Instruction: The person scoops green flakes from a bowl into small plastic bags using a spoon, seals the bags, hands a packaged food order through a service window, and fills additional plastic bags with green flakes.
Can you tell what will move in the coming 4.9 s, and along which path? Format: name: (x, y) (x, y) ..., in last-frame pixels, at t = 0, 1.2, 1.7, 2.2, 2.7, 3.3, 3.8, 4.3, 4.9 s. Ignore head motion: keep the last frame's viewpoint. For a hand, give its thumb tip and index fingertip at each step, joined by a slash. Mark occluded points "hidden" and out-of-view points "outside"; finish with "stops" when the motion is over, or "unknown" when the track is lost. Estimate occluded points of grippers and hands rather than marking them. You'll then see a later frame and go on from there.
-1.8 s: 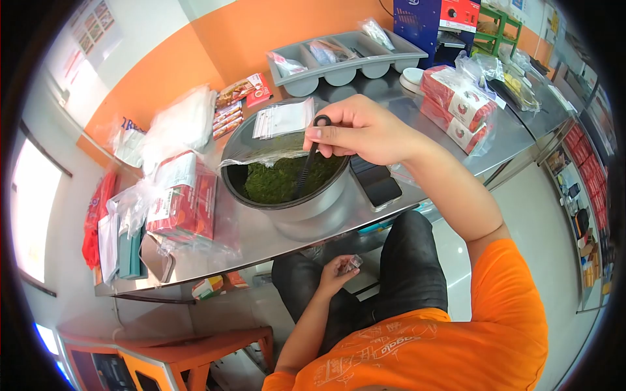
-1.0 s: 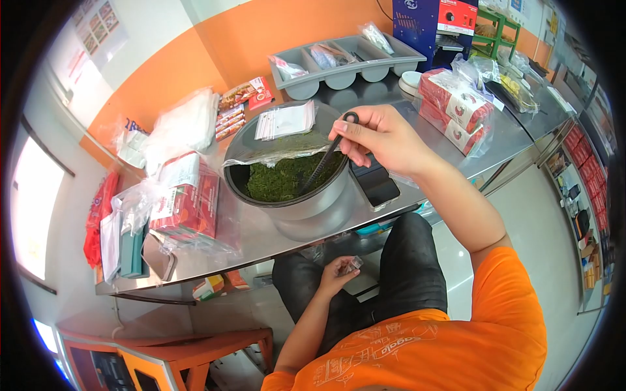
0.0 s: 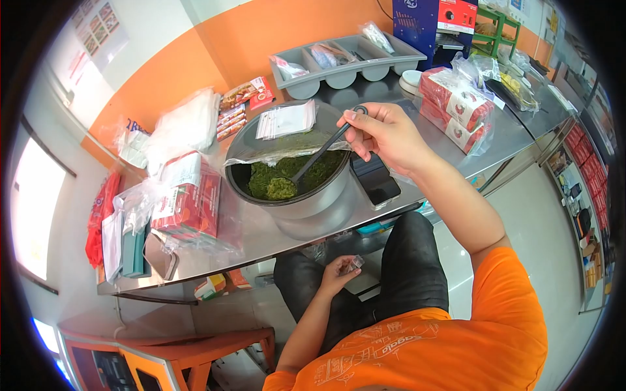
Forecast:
black long-handled spoon: (315, 157) (322, 151) (326, 128) (319, 130) (310, 135) (299, 143) (294, 139) (298, 132) (307, 118)
small clear zip bag: (352, 264) (331, 306) (251, 174) (272, 164) (281, 162) (271, 157) (265, 156) (261, 155) (254, 151)
left hand: (359, 271)/(356, 259) (344, 319)/(333, 287) (264, 191)/(246, 155) (286, 182)/(275, 147) (299, 172)/(287, 141) (296, 164)/(284, 138) (295, 157)/(279, 145) (290, 152)/(271, 144) (287, 147)/(271, 142)
right hand: (350, 113)/(343, 127) (368, 115)/(360, 125) (380, 96)/(373, 108) (366, 99)/(360, 108) (356, 101)/(345, 114) (338, 122)/(329, 127) (337, 119)/(330, 127) (351, 114)/(342, 118) (368, 95)/(355, 100)

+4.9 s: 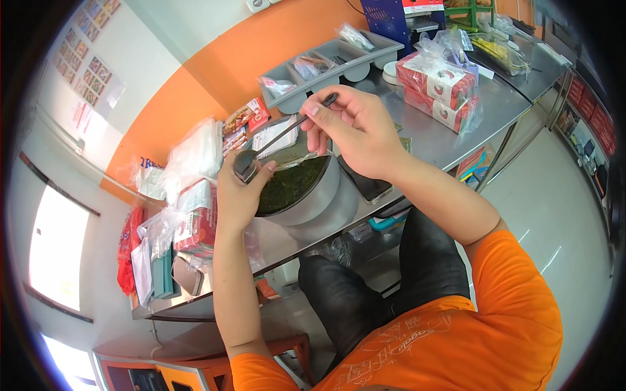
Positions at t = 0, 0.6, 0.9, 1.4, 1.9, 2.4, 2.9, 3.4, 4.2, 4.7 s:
black long-handled spoon: (282, 135) (299, 149) (300, 161) (307, 163) (313, 165) stops
small clear zip bag: (245, 172) (230, 188) (227, 203) (238, 225) (345, 279) (359, 254) (361, 250) (364, 250) (361, 256) (364, 256)
left hand: (271, 164)/(258, 162) (233, 165)/(228, 160) (223, 189)/(221, 158) (240, 225)/(229, 177) (366, 297)/(353, 242) (363, 263)/(359, 253) (361, 254)/(359, 254) stops
right hand: (312, 107)/(306, 114) (331, 115)/(327, 124) (319, 151)/(325, 156) (325, 144)/(335, 126) (362, 271)/(356, 262) (371, 246)/(369, 243) (373, 251)/(371, 235) (371, 247)/(372, 244) (368, 253)/(368, 253) (371, 251)/(370, 250)

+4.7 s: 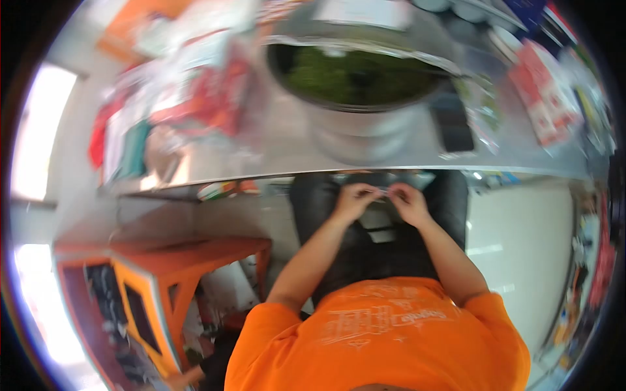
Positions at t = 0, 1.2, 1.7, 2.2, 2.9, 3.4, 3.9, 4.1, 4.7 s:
right hand: (390, 195)/(389, 192) (387, 201)/(391, 206) (386, 192)/(393, 203) (386, 193)/(390, 197) (381, 188)/(387, 195) (386, 186)/(393, 193) (386, 188)/(390, 196) stops

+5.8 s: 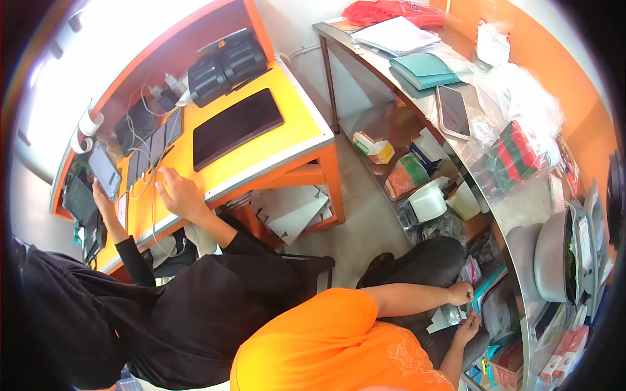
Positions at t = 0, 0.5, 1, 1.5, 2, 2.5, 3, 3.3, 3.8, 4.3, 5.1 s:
small clear zip bag: (468, 309) (469, 311) (464, 313) (461, 314) (461, 312) (464, 309) (480, 317) (480, 328) (490, 333) hidden hidden
left hand: (470, 301)/(468, 299) (467, 308)/(467, 303) (464, 312)/(464, 308) (464, 313)/(462, 311) (468, 310)/(466, 308) (468, 309)/(468, 306) (469, 307)/(468, 307) (468, 316)/(466, 315) (470, 299)/(468, 302) (449, 314)/(446, 311) (450, 312)/(449, 309)
right hand: (472, 314)/(470, 311) (471, 312)/(470, 312) (466, 313)/(464, 315) (465, 315)/(462, 317) (469, 311)/(463, 317) (469, 310)/(463, 316) (469, 321)/(466, 322) (466, 332)/(464, 336) (489, 350)/(487, 345) (561, 353)/(568, 348) (587, 276)/(590, 263)

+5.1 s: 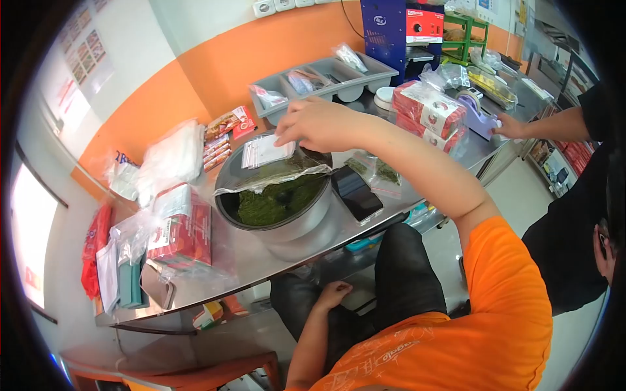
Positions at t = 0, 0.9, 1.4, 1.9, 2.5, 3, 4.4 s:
small clear zip bag: hidden (281, 147) (288, 145) (298, 135) (346, 286) (352, 278) (344, 282)
left hand: (351, 288)/(350, 287) (352, 289)/(351, 287) (353, 289)/(351, 288) (353, 289)/(351, 288) (339, 270)/(352, 270) (351, 280)/(352, 282) (345, 281)/(344, 282)
right hand: (300, 145)/(283, 143) (303, 145)/(312, 134) (317, 143)/(315, 138) (321, 118)/(317, 114) (374, 288)/(370, 289) (358, 268)/(358, 268) (349, 284)/(352, 278)

